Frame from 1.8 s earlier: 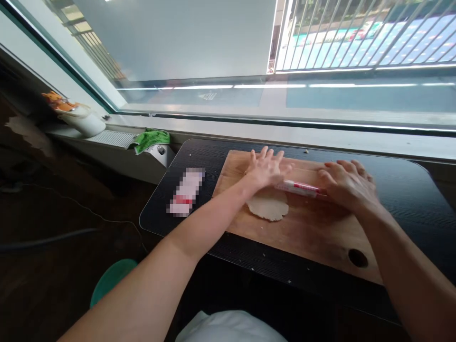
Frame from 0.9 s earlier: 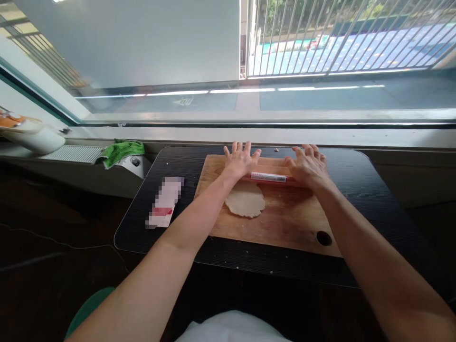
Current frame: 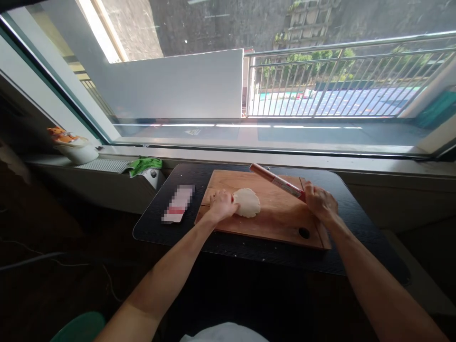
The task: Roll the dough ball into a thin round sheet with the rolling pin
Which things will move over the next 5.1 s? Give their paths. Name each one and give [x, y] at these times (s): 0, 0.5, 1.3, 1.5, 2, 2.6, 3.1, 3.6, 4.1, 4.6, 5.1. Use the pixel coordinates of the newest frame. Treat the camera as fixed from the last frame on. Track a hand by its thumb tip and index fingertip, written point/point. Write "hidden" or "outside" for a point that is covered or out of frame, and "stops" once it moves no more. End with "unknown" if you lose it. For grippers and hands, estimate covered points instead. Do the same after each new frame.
wooden rolling pin with red label: [285, 185] [273, 199] [269, 199] [270, 192] [270, 195] [274, 201] [269, 192] [268, 195] [267, 203] [272, 194] [248, 199]
left hand: [238, 204]/[234, 204] [229, 169]/[234, 166] [253, 181]/[248, 172] [252, 178]/[247, 169] [252, 178]/[247, 169] [254, 181]/[251, 170] [252, 176]/[246, 167] [251, 178]/[246, 169] [253, 181]/[250, 171] [249, 175]/[250, 176] [232, 180]/[234, 182]
right hand: [307, 182]/[303, 193] [295, 187]/[295, 196] [264, 181]/[266, 176] [264, 178]/[266, 174] [267, 182]/[269, 181] [268, 184]/[271, 177] [268, 179]/[274, 172] [270, 180]/[277, 174] [271, 183]/[274, 176] [290, 183]/[289, 191] [268, 186]/[269, 193]

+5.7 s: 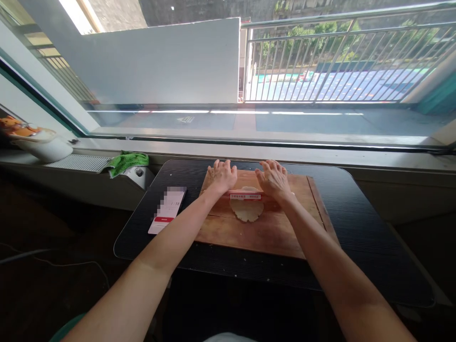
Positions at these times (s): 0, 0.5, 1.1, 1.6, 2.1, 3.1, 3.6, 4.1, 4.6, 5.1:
wooden rolling pin with red label: [246, 196] [246, 196] [249, 204] [249, 203] [249, 199] [247, 192] [253, 183] [256, 191] [258, 199] [256, 193]
flattened dough sheet: [247, 205] [247, 205] [247, 205] [247, 205] [247, 205] [247, 205] [247, 204] [257, 205] [255, 210] [255, 210]
left hand: [234, 168]/[232, 165] [236, 171]/[233, 161] [239, 179]/[235, 168] [240, 180]/[235, 168] [239, 178]/[233, 167] [236, 163]/[234, 156] [231, 200]/[229, 205] [246, 198]/[250, 193] [234, 161]/[237, 157] [248, 174]/[243, 163]
right hand: [258, 172]/[259, 166] [260, 173]/[264, 168] [260, 181]/[263, 174] [260, 181]/[263, 174] [259, 180]/[262, 174] [263, 164]/[263, 160] [277, 176]/[275, 188] unknown

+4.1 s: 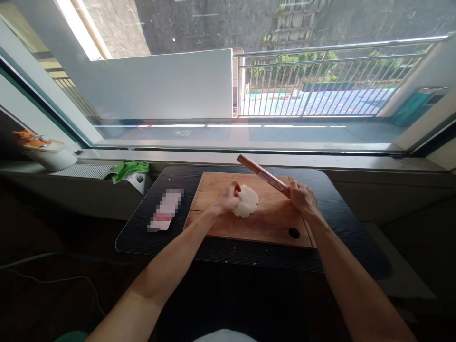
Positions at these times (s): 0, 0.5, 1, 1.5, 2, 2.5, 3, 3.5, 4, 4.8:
wooden rolling pin with red label: [245, 190] [248, 197] [246, 192] [246, 192] [245, 194] [246, 201] [246, 203] [247, 199] [247, 197] [247, 203]
left hand: [236, 196]/[240, 191] [224, 163]/[227, 160] [238, 175]/[234, 166] [238, 178]/[234, 169] [238, 177]/[232, 168] [238, 184]/[234, 175] [236, 184]/[233, 175] [235, 184]/[234, 173] [236, 182]/[233, 171] [237, 188]/[237, 177]

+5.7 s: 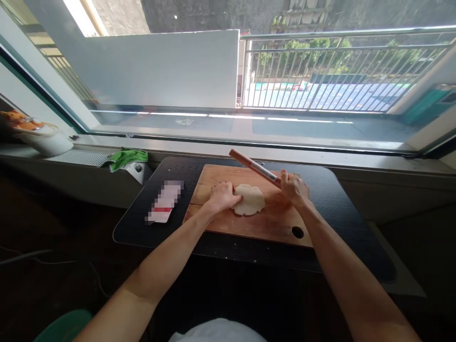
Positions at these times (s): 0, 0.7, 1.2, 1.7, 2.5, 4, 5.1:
wooden rolling pin with red label: [264, 171] [259, 186] [249, 202] [252, 202] [286, 205] [284, 198] [284, 197]
left hand: [241, 196]/[234, 194] [228, 164]/[232, 163] [239, 189]/[240, 178] [239, 180]/[239, 168] [239, 225]/[245, 214] [244, 224]/[247, 211] [243, 224]/[247, 212]
right hand: [282, 170]/[278, 181] [281, 181]/[279, 190] [252, 186]/[253, 180] [253, 181]/[255, 175] [287, 190]/[289, 201] [243, 175]/[247, 170] [243, 172]/[246, 166]

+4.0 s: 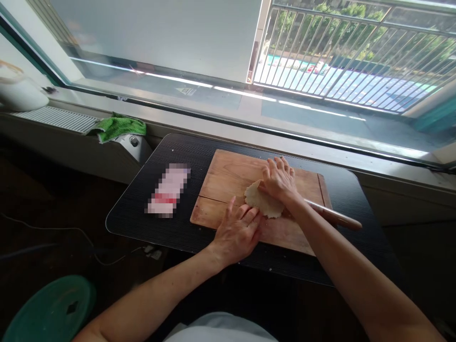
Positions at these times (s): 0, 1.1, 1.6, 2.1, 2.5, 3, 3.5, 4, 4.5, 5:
wooden rolling pin with red label: [306, 203] [306, 201] [304, 194] [303, 191] [287, 193] [262, 184] [261, 181] [261, 181] [261, 186] [261, 195]
flattened dough sheet: [264, 199] [265, 199] [268, 199] [274, 200] [263, 197] stops
left hand: [261, 228]/[265, 213] [260, 228]/[265, 214] [246, 203]/[244, 199] [253, 194]/[252, 191] [248, 144]/[252, 142] [254, 162]/[249, 150] [255, 159]/[250, 143] [255, 163]/[246, 151] [257, 169]/[250, 156] [258, 173]/[252, 159]
right hand: [262, 170]/[265, 162] [263, 166]/[265, 158] [287, 159]/[283, 161] [341, 187]/[325, 198] [320, 176]/[309, 190] [282, 166]/[281, 168] [278, 164]/[281, 158] [276, 167]/[280, 163] [276, 173]/[279, 166] [275, 176]/[277, 167]

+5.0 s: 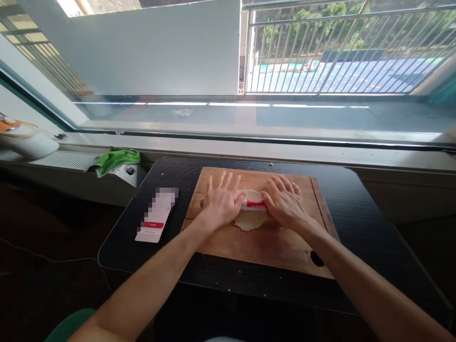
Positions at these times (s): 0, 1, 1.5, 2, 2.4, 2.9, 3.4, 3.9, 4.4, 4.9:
wooden rolling pin with red label: [252, 205] [249, 189] [289, 178] [273, 191] [258, 203] [255, 193] [253, 191] [255, 197] [258, 200] [259, 195]
left hand: [243, 183]/[239, 169] [224, 182]/[227, 186] [241, 200]/[237, 198] [243, 186]/[249, 177] [244, 174]/[244, 169] [244, 169]/[242, 162] [244, 170]/[239, 160] [245, 173]/[239, 162] [247, 176]/[239, 165] [247, 174]/[240, 160]
right hand: [263, 183]/[266, 174] [276, 176]/[274, 181] [319, 186]/[309, 195] unknown

